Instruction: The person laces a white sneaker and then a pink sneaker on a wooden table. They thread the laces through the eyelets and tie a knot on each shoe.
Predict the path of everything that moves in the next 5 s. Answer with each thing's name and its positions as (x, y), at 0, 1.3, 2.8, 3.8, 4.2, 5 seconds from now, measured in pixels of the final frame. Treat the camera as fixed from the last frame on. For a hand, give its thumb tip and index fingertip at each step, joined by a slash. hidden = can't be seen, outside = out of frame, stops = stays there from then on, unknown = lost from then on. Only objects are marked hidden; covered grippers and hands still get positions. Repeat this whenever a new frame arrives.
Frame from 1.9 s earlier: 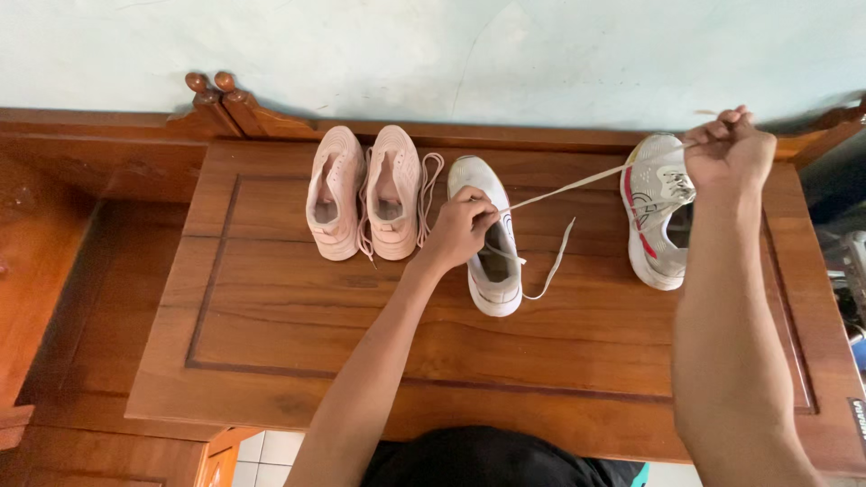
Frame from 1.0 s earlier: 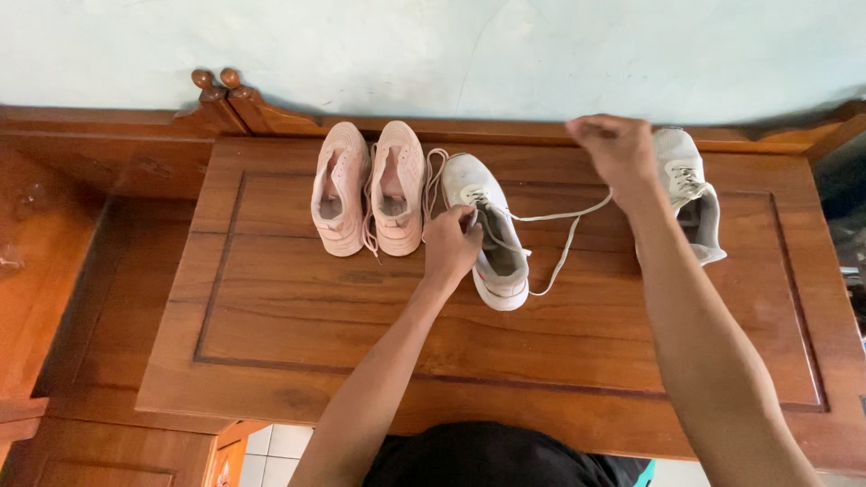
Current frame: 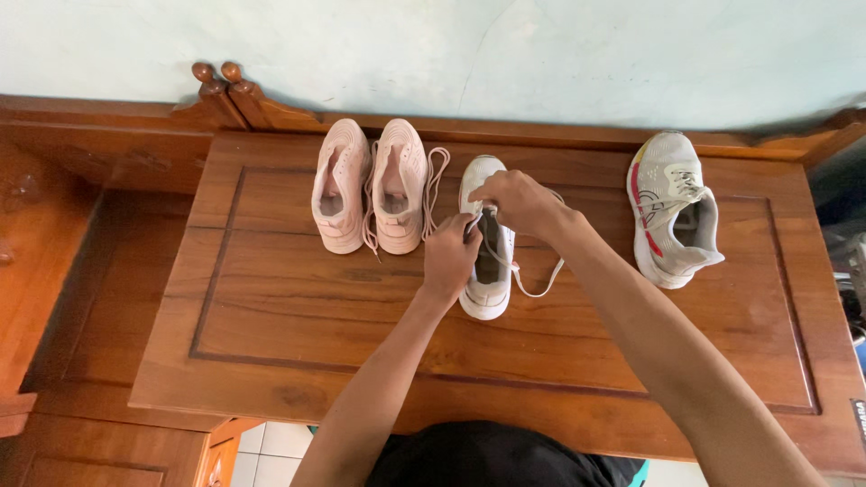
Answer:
left hand: (474, 228)/(472, 214) (475, 226)/(474, 210) (470, 218)/(469, 207) (469, 219)/(459, 200) (469, 217)/(458, 204) (464, 212)/(455, 198)
right hand: (498, 207)/(470, 197) (480, 210)/(471, 213) (490, 219)/(481, 213) (485, 217)/(481, 209) (484, 217)/(479, 209) (511, 214)/(503, 209)

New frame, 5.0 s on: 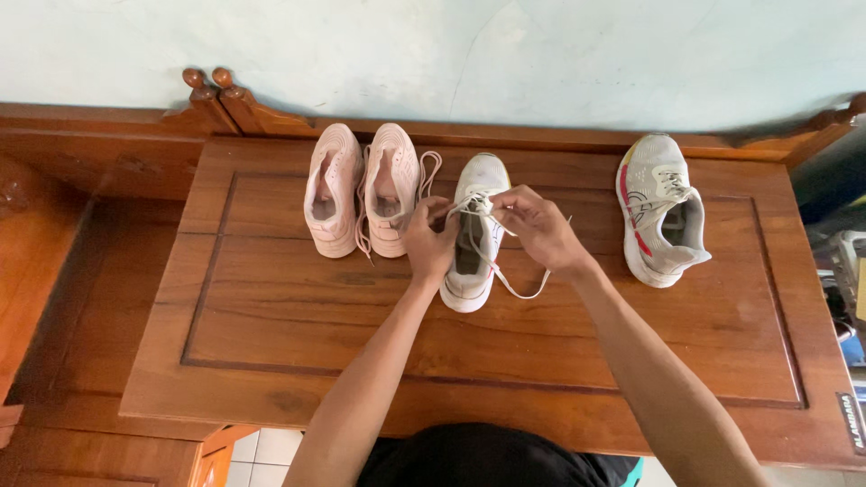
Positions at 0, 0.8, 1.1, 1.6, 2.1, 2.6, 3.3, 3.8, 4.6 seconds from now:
white shoelace: (501, 238) (507, 248) (506, 243) (506, 252) (501, 251) (498, 249) (502, 245) (507, 229) (534, 199)
right hand: (500, 215)/(492, 211) (528, 224)/(525, 222) (476, 210)/(477, 203) (536, 270)/(537, 273) (480, 193)/(480, 190) (466, 203)/(468, 207) (473, 221)/(474, 212) (509, 172)/(508, 185) (734, 164)/(752, 146)

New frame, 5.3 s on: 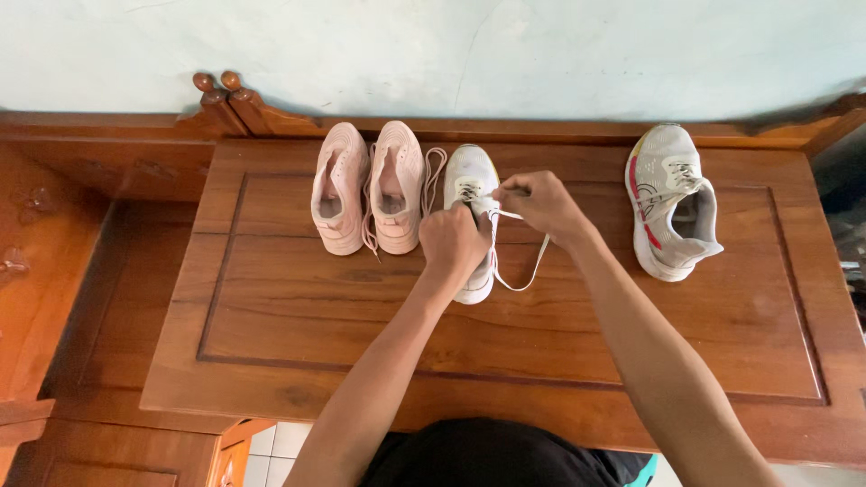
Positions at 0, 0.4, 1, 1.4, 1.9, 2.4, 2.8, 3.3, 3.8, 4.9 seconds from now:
white shoelace: (505, 221) (498, 224) (493, 225) (494, 219) (486, 216) (497, 219) (495, 211) (495, 212) (490, 217) (467, 206)
left hand: (489, 215)/(465, 229) (476, 213)/(473, 212) (472, 212)/(476, 209) (467, 202)/(466, 202) (436, 181)/(438, 180) (475, 201)/(477, 190) (474, 234)/(467, 209) (464, 215)/(470, 211) (471, 215)/(467, 214) (426, 170)/(417, 173)
right hand: (494, 195)/(494, 197) (475, 210)/(483, 203) (482, 209)/(486, 202) (475, 218)/(482, 189) (482, 217)/(491, 192) (479, 215)/(480, 216) (485, 215)/(481, 214) (487, 219)/(482, 209) (489, 220)/(484, 212) (486, 217)/(490, 217)

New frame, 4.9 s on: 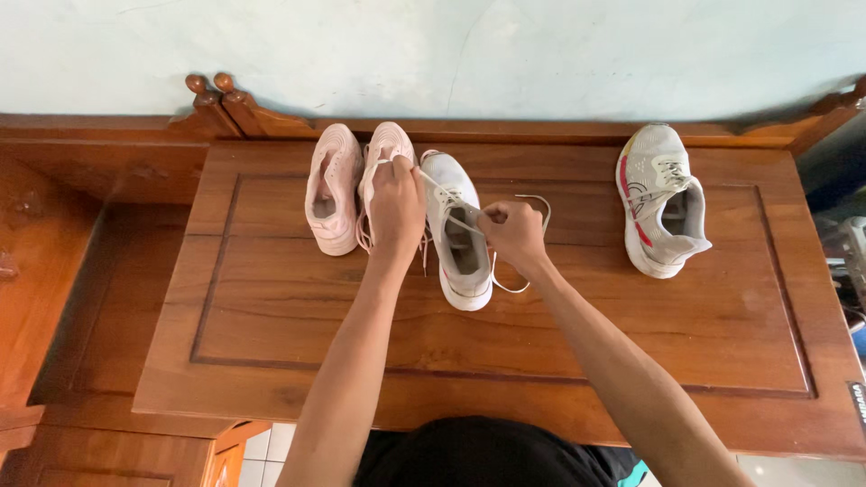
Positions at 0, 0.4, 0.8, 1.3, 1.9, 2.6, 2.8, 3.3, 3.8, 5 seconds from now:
white shoelace: (457, 206) (466, 205) (516, 198) (534, 203) (490, 233) (487, 234) (485, 236) (483, 238) (479, 238) (475, 237)
left hand: (417, 170)/(408, 173) (460, 187)/(465, 170) (444, 221)/(437, 197) (448, 230)/(439, 212) (448, 232)/(442, 220) (440, 231)/(438, 227) (441, 234)/(440, 231) (444, 233)/(443, 227) (445, 235)/(443, 225) (438, 222)/(438, 212)
right hand: (477, 216)/(480, 216) (469, 204)/(466, 198) (640, 126)/(634, 132) (675, 144)/(669, 137) (449, 190)/(455, 199) (456, 214)/(452, 209) (456, 213)/(449, 211) (461, 216)/(448, 220) (458, 222)/(434, 219) (449, 217)/(443, 216)

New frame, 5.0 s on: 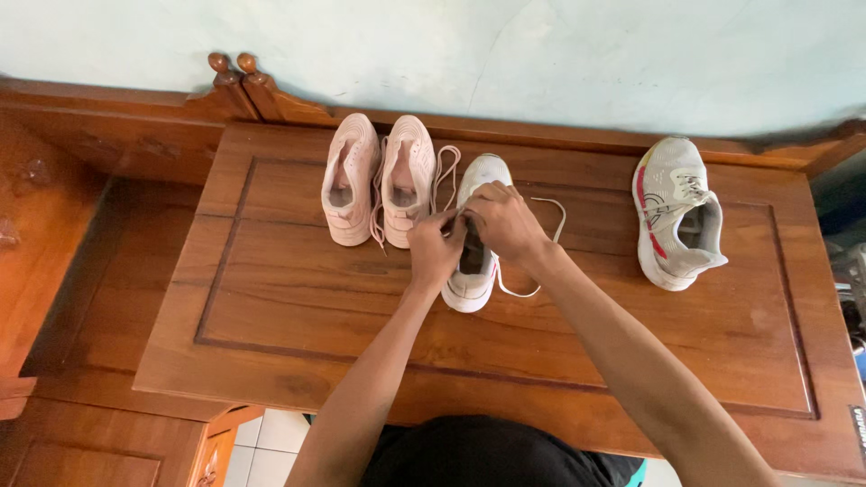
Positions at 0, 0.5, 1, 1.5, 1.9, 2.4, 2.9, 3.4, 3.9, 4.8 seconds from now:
white sneaker with red accents: (476, 234) (479, 227) (480, 226) (487, 226) (490, 227) (494, 229) (489, 227) (480, 219) stops
white shoelace: (498, 235) (497, 219) (501, 226) (502, 228) (506, 230) (510, 233) (504, 241) (511, 256) stops
left hand: (462, 217)/(462, 207) (461, 212)/(456, 202) (466, 213)/(463, 203) (472, 215)/(474, 203) (472, 216)/(475, 206) (476, 211)/(478, 208) (457, 203)/(453, 202) (469, 203)/(472, 189) (466, 206)/(464, 192) (468, 208)/(478, 195)
right hand: (473, 213)/(467, 212) (512, 216)/(511, 217) (472, 218)/(474, 215) (484, 216)/(482, 214) (490, 212)/(479, 210) (487, 214)/(485, 216) (478, 225)/(471, 235) (530, 246)/(527, 252) (491, 223)/(497, 226) (502, 228)/(499, 230)

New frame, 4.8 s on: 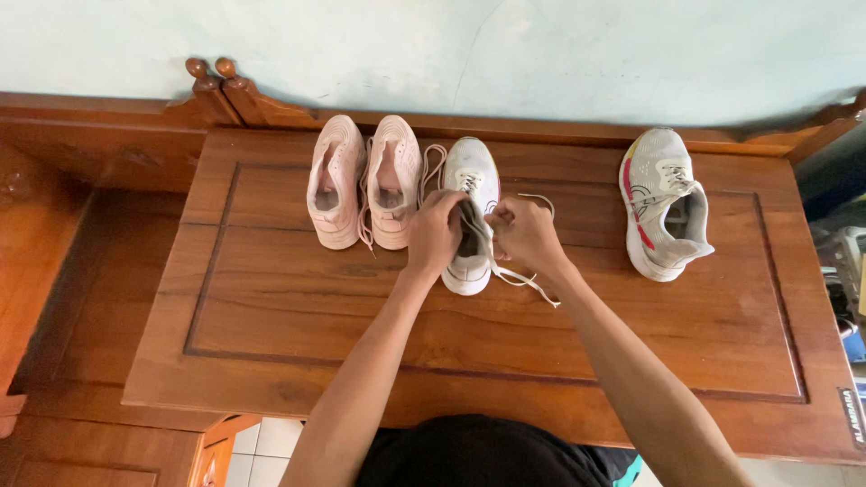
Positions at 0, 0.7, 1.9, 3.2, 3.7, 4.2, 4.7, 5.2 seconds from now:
white sneaker with red accents: (468, 218) (469, 220) (471, 218) (468, 218) (461, 211) (475, 227) (500, 232) (499, 229)
white shoelace: (502, 254) (510, 242) (533, 229) (502, 230) (493, 216) (488, 218) (480, 206) (500, 228)
left hand: (456, 209)/(465, 196) (472, 198)/(469, 213) (469, 214)/(463, 210) (469, 217)/(470, 209) (465, 211)/(465, 203) (461, 197)/(454, 197) (410, 176)/(409, 154) (480, 184)/(477, 182)
right hand: (490, 227)/(488, 230) (487, 217)/(487, 232) (623, 158)/(608, 155) (492, 217)/(481, 216) (475, 214)/(484, 197) (492, 221)/(501, 196) (521, 222)/(531, 200) (517, 222)/(531, 203)

